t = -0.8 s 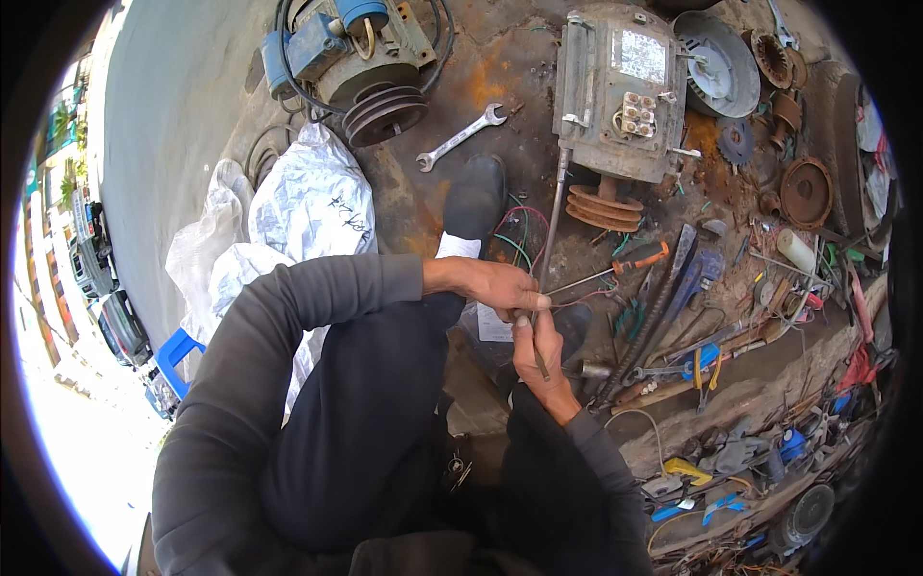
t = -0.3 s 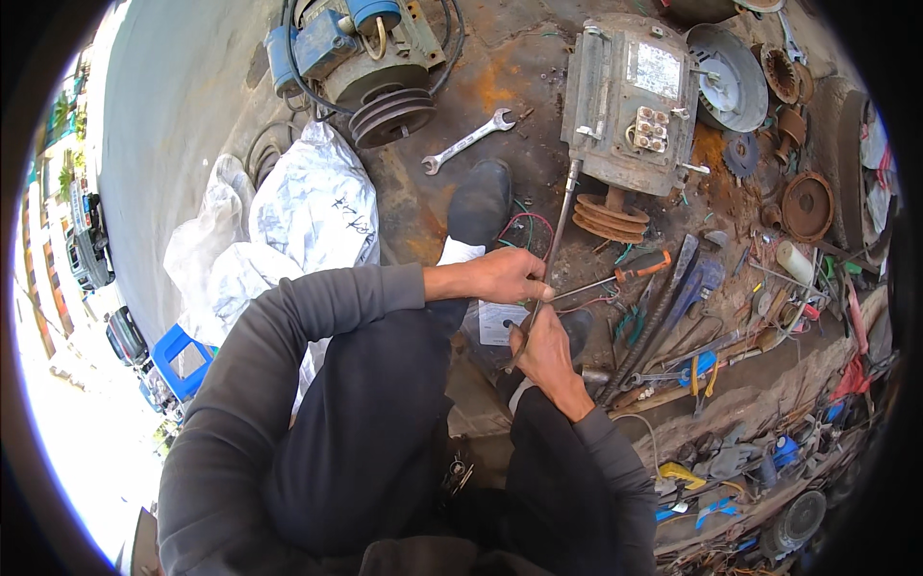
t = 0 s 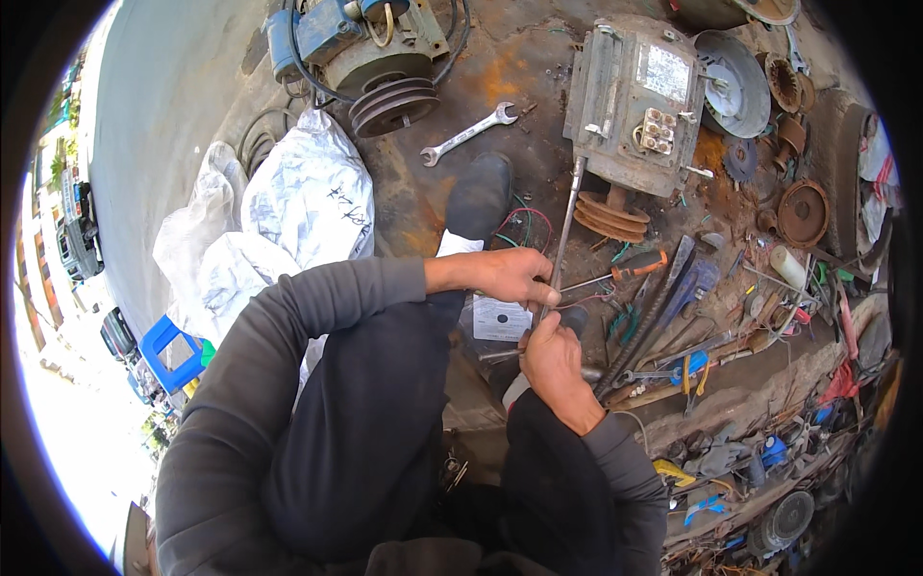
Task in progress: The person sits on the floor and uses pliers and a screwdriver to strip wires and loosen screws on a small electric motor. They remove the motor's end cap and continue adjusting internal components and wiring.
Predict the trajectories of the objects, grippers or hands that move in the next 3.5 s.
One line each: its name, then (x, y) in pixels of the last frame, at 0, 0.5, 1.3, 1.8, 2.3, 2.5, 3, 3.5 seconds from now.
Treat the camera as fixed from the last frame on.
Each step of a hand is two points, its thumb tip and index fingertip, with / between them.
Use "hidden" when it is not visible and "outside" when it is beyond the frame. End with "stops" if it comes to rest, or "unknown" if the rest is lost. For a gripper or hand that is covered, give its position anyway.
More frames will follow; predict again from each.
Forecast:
left hand: (558, 298)/(543, 302) (556, 282)/(547, 293) (563, 261)/(553, 261) (561, 251)/(575, 246) (568, 248)/(584, 238) (571, 250)/(587, 241) (572, 243)/(587, 236) (562, 198)/(566, 201)
right hand: (523, 341)/(544, 323) (525, 337)/(548, 327) (528, 315)/(539, 312) (535, 301)/(539, 310) (534, 298)/(532, 298) (532, 293)/(535, 294) (533, 291)/(533, 294) (531, 283)/(535, 292)

